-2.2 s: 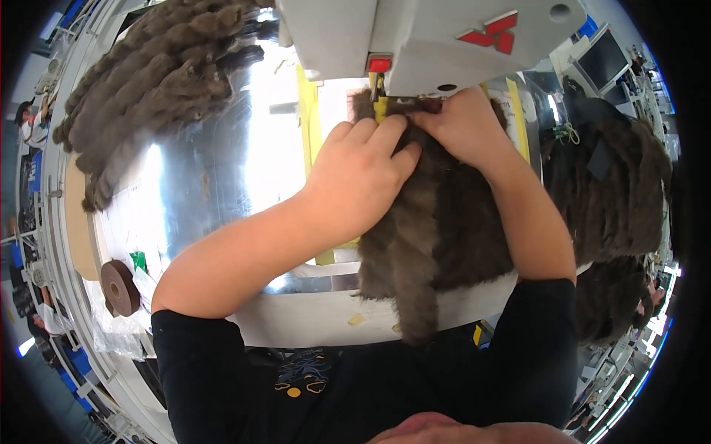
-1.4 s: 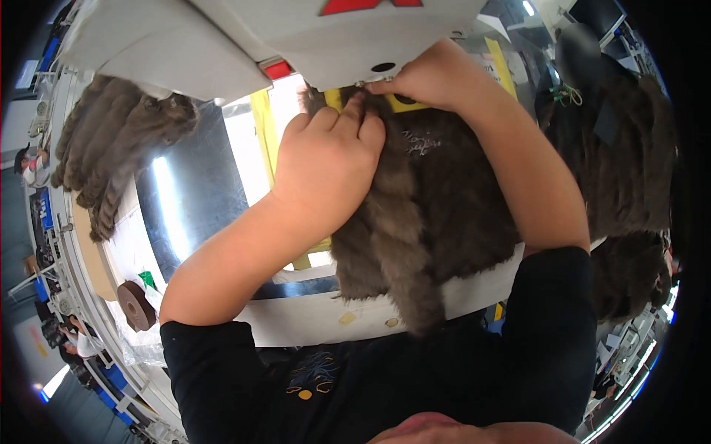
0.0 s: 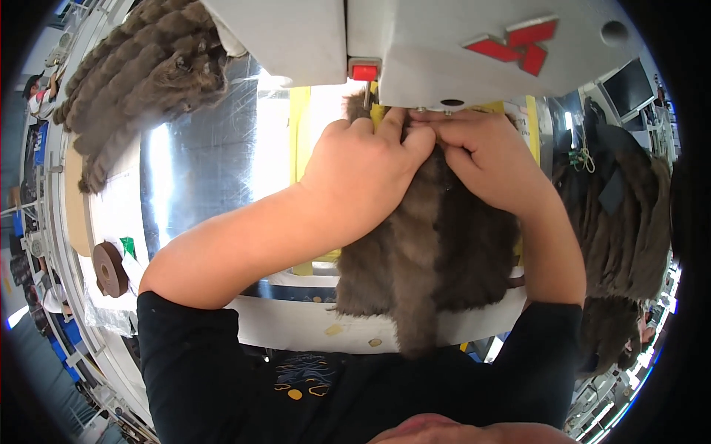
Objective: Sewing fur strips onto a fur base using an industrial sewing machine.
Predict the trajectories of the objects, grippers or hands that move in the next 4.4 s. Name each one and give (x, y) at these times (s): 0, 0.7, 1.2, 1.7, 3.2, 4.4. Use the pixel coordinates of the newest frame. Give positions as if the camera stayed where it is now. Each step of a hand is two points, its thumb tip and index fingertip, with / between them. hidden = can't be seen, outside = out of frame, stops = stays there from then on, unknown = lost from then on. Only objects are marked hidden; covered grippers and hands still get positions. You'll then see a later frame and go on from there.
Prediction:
long brown fur strip: (416, 228) (417, 225) (422, 226) (431, 231) (430, 240) (397, 235)
left hand: (386, 157)/(402, 131) (387, 156)/(405, 133) (393, 155)/(407, 136) (400, 180)/(424, 151) (413, 177)/(430, 144) (384, 145)/(405, 122)
right hand: (451, 144)/(425, 130) (448, 146)/(423, 125) (451, 142)/(427, 123) (459, 139)/(438, 124) (469, 116)/(439, 105) (450, 111)/(430, 97)

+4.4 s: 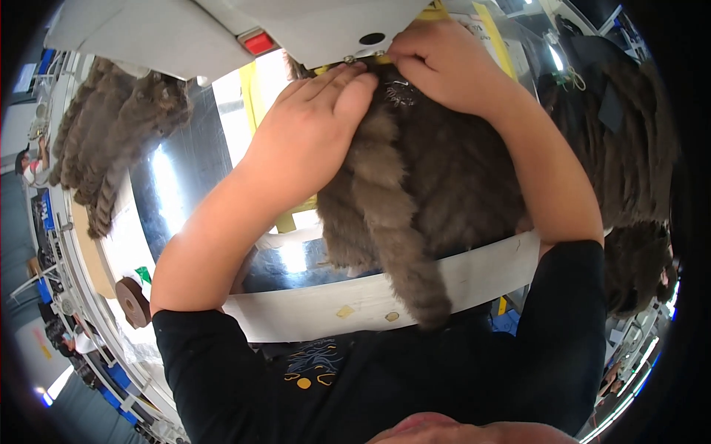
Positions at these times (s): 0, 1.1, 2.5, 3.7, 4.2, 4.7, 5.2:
long brown fur strip: (384, 200) (368, 203) (379, 216) (237, 276) (232, 311) (213, 329) (211, 315)
left hand: (346, 113)/(360, 83) (318, 126)/(341, 100) (327, 150)/(348, 106) (255, 337)/(224, 333) (234, 365)/(210, 368) (180, 368)/(174, 357) (172, 382)/(167, 369)
right hand: (405, 60)/(383, 53) (396, 97)/(382, 98) (399, 117)/(388, 119) (359, 158)/(333, 144) (308, 260)/(268, 245) (281, 276)/(243, 269) (254, 310)/(216, 309)

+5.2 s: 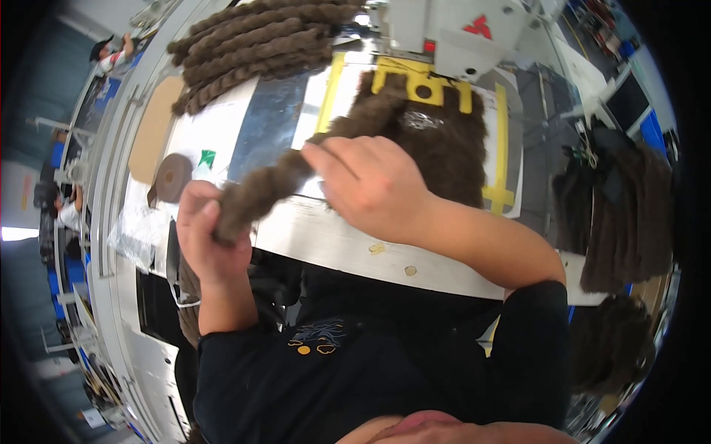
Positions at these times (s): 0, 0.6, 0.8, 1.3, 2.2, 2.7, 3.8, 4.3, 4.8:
long brown fur strip: (306, 161) (303, 153) (331, 186) (377, 199) (385, 178) (391, 164) (401, 150) (415, 160) (426, 179)
left hand: (207, 206)/(213, 194) (198, 190)/(209, 181) (267, 276)/(276, 262) (357, 222)/(357, 169) (385, 280)/(394, 253) (422, 269)/(431, 235) (443, 221)/(449, 205) (459, 203)/(443, 182) (451, 154)/(481, 145)
right hand: (330, 184)/(317, 155) (320, 183)/(320, 199) (317, 201)/(316, 250) (357, 257)/(360, 277) (376, 303)/(390, 313) (382, 305)/(392, 314) (454, 228)/(473, 196) (500, 178)/(510, 173) (468, 114)/(472, 113)

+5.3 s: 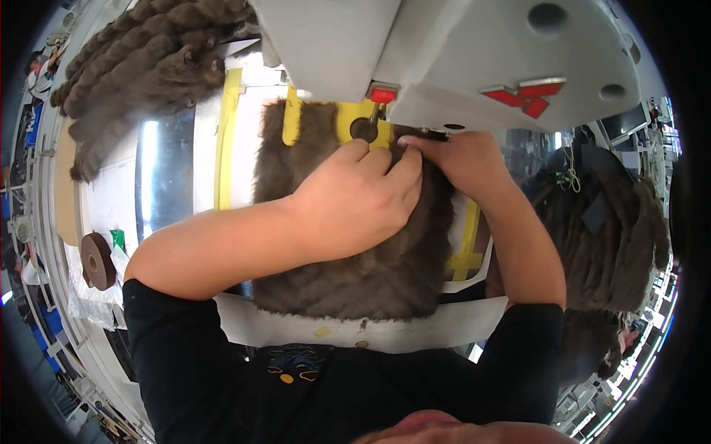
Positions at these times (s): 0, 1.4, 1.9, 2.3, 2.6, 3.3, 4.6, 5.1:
long brown fur strip: (361, 244) (368, 255) (375, 252) (375, 251) (371, 249) (357, 249) (362, 248) (363, 252)
left hand: (383, 199)/(407, 169) (387, 169)/(401, 152) (390, 168)/(404, 149) (387, 167)/(397, 156) (381, 164)/(391, 152) (384, 162)/(396, 146) (377, 164)/(391, 146) (382, 168)/(397, 150)
right hand: (410, 142)/(415, 116) (420, 119)/(438, 112) (416, 118)/(436, 109) (422, 123)/(425, 104) (419, 119)/(424, 99) (451, 157)/(424, 140) (437, 157)/(426, 149) (447, 157)/(432, 148)

